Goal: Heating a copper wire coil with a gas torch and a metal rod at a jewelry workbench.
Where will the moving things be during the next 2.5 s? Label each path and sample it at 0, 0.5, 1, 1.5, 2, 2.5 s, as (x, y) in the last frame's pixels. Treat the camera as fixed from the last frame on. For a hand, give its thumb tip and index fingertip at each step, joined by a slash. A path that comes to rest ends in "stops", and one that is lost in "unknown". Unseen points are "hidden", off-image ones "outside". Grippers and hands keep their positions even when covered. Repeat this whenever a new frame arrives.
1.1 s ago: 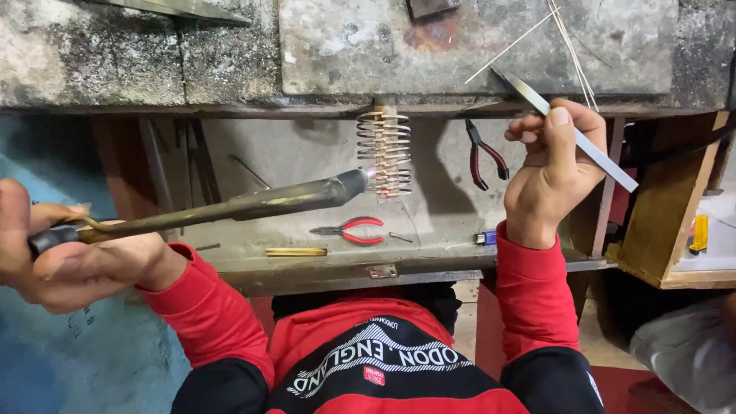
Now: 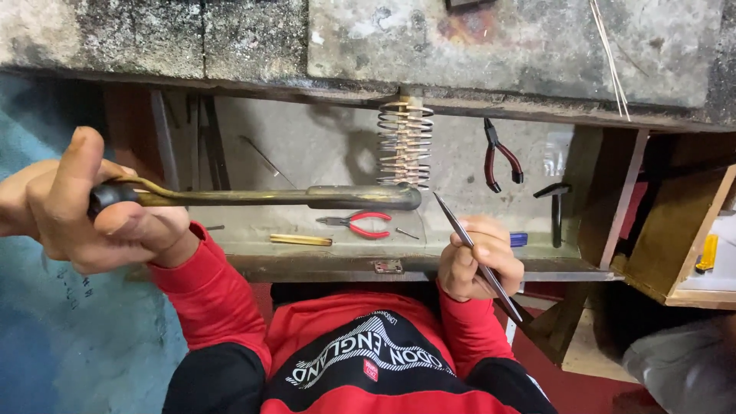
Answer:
brass gas torch: (255, 198) (256, 196) (253, 195) (255, 195) (255, 199) (239, 189)
steel tweezers: (478, 258) (476, 255) (473, 254) (473, 253) (477, 254) (523, 213)
thin metal solder strip: hidden hidden (475, 184) (486, 163) (497, 142) (508, 121)
left hand: (109, 218)/(91, 136) (110, 215)/(90, 135) (109, 217)/(89, 136) (110, 216)/(92, 134) (107, 223)/(92, 138) (91, 233)/(39, 150)
right hand: (471, 251)/(480, 255) (467, 246)/(475, 251) (462, 245)/(471, 247) (464, 244)/(472, 248) (469, 245)/(477, 248) (512, 198)/(519, 205)

